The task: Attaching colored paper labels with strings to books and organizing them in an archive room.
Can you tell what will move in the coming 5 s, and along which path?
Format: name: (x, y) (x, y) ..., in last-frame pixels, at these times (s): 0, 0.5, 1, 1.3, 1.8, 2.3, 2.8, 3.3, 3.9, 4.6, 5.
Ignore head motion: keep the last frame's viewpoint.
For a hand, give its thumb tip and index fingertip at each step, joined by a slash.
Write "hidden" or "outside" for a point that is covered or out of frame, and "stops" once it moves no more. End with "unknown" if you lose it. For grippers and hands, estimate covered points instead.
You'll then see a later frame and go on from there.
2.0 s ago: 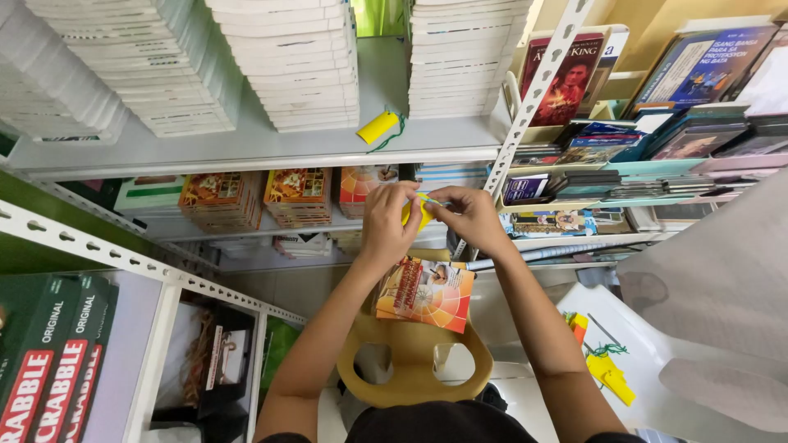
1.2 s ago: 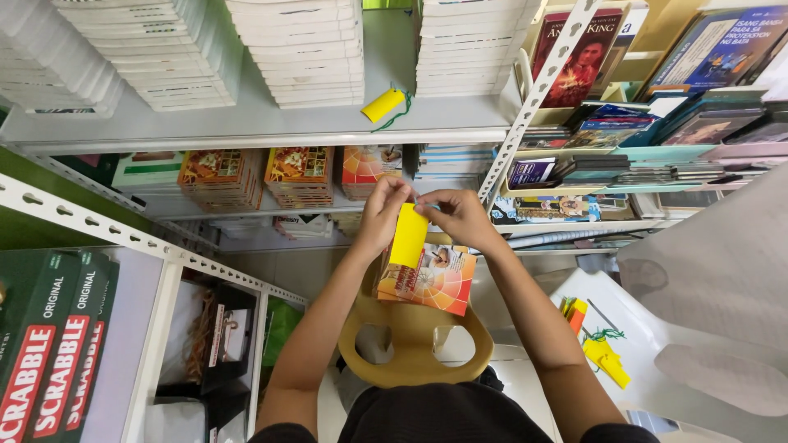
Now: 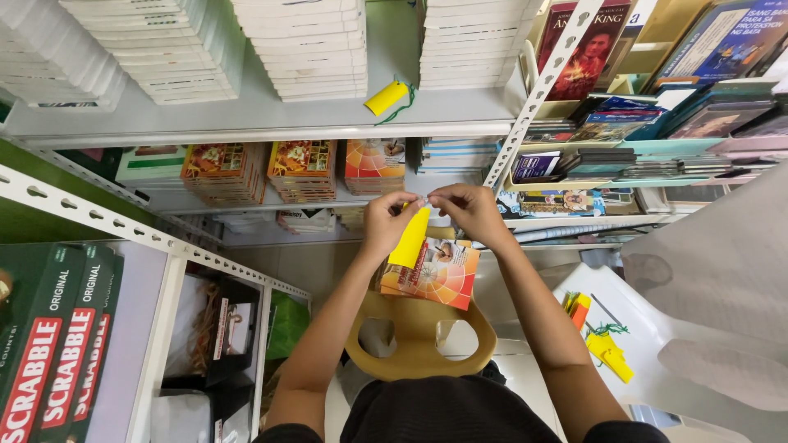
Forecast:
yellow paper tag with string: (410, 237) (408, 241) (405, 217) (401, 215) (398, 209) (415, 217) (407, 217) (415, 199) (425, 179) (421, 197) (437, 221)
left hand: (421, 203)/(419, 200) (422, 208)/(409, 188) (423, 207)/(418, 195) (417, 204)/(412, 198) (412, 201)/(408, 191) (421, 215)/(419, 207) (420, 205)/(418, 199) (422, 195)/(415, 187) (433, 188)/(429, 186) (412, 183)/(416, 183) (414, 194)/(415, 200)

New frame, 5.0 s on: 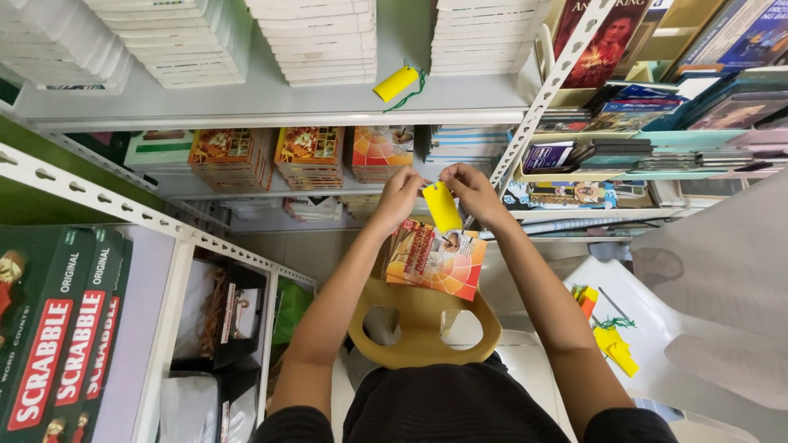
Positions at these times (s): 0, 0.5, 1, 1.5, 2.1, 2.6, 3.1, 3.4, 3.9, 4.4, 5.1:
yellow paper tag with string: (442, 207) (446, 213) (470, 229) (481, 260) (483, 253) (447, 250) (459, 252) (462, 254) (479, 269) (502, 248) (512, 253)
orange Komunikasyon textbook: (438, 260) (438, 260) (438, 260) (438, 260) (438, 260) (444, 276) (437, 269) (437, 264) (441, 257) (449, 258) (472, 257)
left hand: (420, 178)/(421, 184) (420, 181)/(422, 185) (428, 198)/(429, 201) (471, 245)/(473, 239) (460, 230)/(458, 228) (412, 277)/(410, 277) (446, 296)/(441, 294) (449, 294)/(437, 287) (407, 269)/(405, 266) (485, 284)/(481, 273) (472, 258)/(473, 255)
right hand: (444, 177)/(441, 179) (448, 198)/(448, 182) (464, 220)/(464, 223) (479, 252)/(475, 252) (480, 247)/(481, 248) (448, 241)/(449, 246) (459, 241)/(461, 238) (464, 244)/(466, 242) (486, 261)/(486, 265) (507, 249)/(509, 235) (523, 253)/(523, 249)

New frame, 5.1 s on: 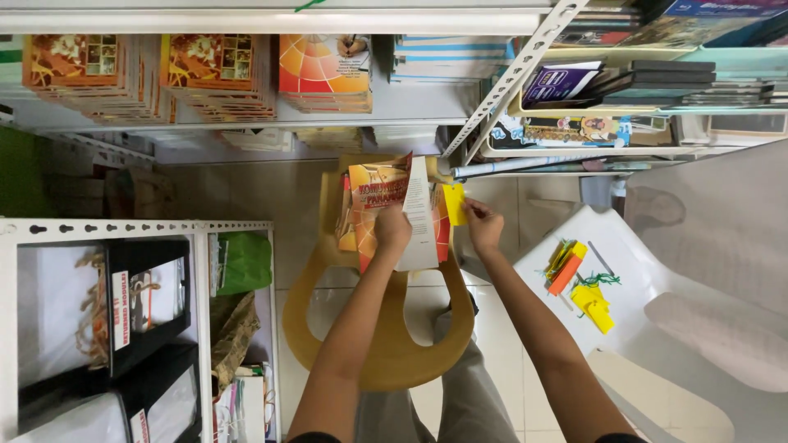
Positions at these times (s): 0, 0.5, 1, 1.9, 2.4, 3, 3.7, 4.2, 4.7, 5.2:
yellow paper tag with string: (454, 204) (456, 194) (386, 185) (343, 181) (346, 181) hidden hidden hidden hidden hidden
orange Komunikasyon textbook: (400, 214) (400, 218) (358, 227) (336, 215) (336, 212) (359, 216) (348, 208) (360, 206) (265, 178) (230, 69)
left hand: (405, 211)/(407, 207) (395, 220)/(388, 230) (308, 239)/(307, 243) (296, 235)/(295, 241) (299, 227)/(310, 236) (352, 253)/(351, 225) (354, 248)/(348, 219) (363, 232)/(357, 212) (294, 210)/(286, 188) (260, 136)/(252, 110)
right hand: (466, 204)/(467, 200) (468, 199)/(466, 199) (392, 197)/(391, 182) (349, 191)/(346, 178) (350, 189)/(347, 180) (403, 185)/(383, 191) (393, 215)/(404, 194) (393, 210)/(404, 192) (354, 210)/(348, 182) (331, 122)/(339, 109)

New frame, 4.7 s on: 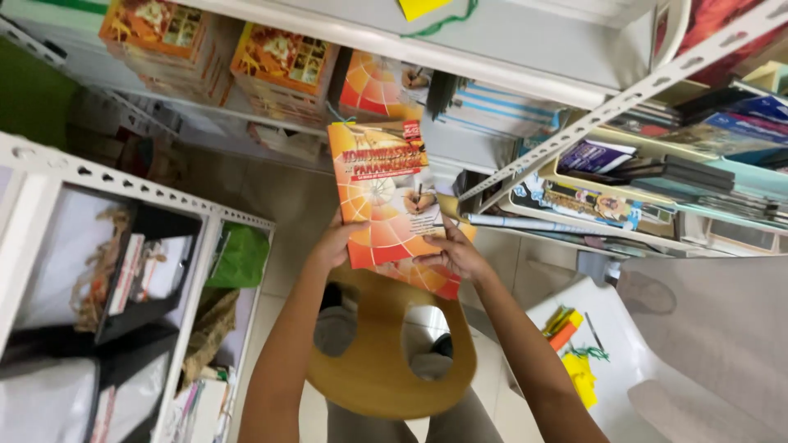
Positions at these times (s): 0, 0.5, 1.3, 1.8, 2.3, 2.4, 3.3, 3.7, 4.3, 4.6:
orange Komunikasyon textbook: (385, 193) (399, 106) (404, 93) (409, 96) (371, 67) stops
yellow paper tag with string: (422, 5) (422, 5) (422, 5) (422, 5) (422, 5) (422, 5) outside outside outside outside
left hand: (367, 225)/(363, 202) (353, 148)/(349, 123) (364, 133)/(356, 108) (366, 130)/(359, 100) (369, 116)/(376, 90) (363, 106)/(367, 75) (329, 86)/(327, 58) (332, 95)/(333, 77) (329, 99)/(330, 83) (337, 97)/(339, 83)
right hand: (429, 239)/(426, 211) (418, 152)/(427, 142) (424, 129)/(432, 123) (431, 135)/(449, 122) (398, 120)/(398, 99) (392, 106)/(388, 85) (391, 39)/(390, 15) (363, 9)/(390, 15) outside outside

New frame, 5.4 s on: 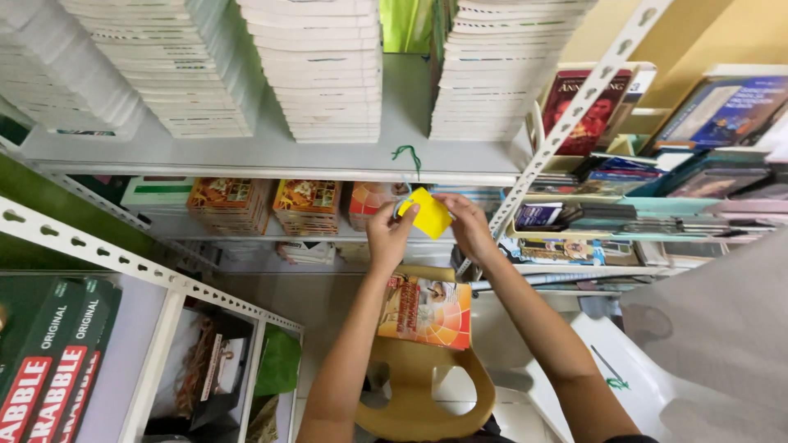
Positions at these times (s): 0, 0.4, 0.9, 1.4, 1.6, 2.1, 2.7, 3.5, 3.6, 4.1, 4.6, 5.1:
yellow paper tag with string: (426, 213) (464, 260) (478, 275) (480, 275) (467, 280) (463, 281) (468, 280) (448, 283) (448, 285) (453, 293) (455, 295) (451, 282)
left hand: (415, 208)/(413, 207) (440, 229)/(439, 221) (450, 232)/(448, 225) (456, 234)/(455, 227) (455, 231)/(454, 224) (452, 235)/(448, 226) (446, 229)/(445, 222) (430, 229)/(428, 227) (431, 231)/(429, 230) (435, 247)/(435, 236) (438, 252)/(426, 210) (438, 247)/(436, 227)
right hand: (451, 201)/(441, 195) (453, 231)/(449, 223) (457, 237)/(454, 230) (463, 228)/(458, 225) (464, 231)/(461, 224) (462, 229)/(459, 223) (460, 236)/(455, 228) (448, 244)/(448, 239) (449, 246)/(447, 242) (446, 254)/(440, 247) (443, 248)/(441, 242) (445, 243)/(442, 239)

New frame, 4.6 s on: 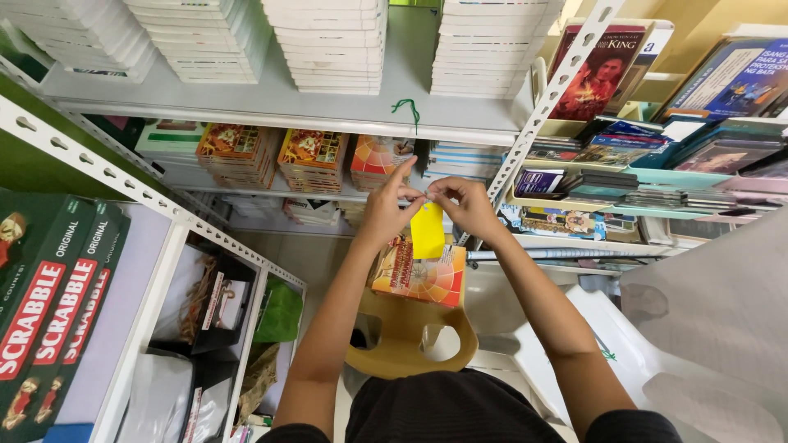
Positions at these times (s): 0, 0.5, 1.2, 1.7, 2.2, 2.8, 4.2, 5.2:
yellow paper tag with string: (427, 230) (423, 216) (424, 219) (424, 224) (422, 212) (413, 199) (419, 207) (427, 211)
left hand: (425, 200)/(414, 156) (424, 195)/(421, 171) (428, 198)/(428, 175) (421, 193)/(416, 189) (424, 194)/(422, 191) (424, 194)/(420, 191) (410, 182)/(406, 186) (415, 182)/(414, 186)
right hand: (431, 197)/(429, 191) (433, 192)/(430, 188) (436, 199)/(431, 197) (436, 191)/(430, 193) (437, 187)/(430, 188) (435, 190)/(428, 186) (435, 188)/(433, 190) (444, 189)/(445, 179)

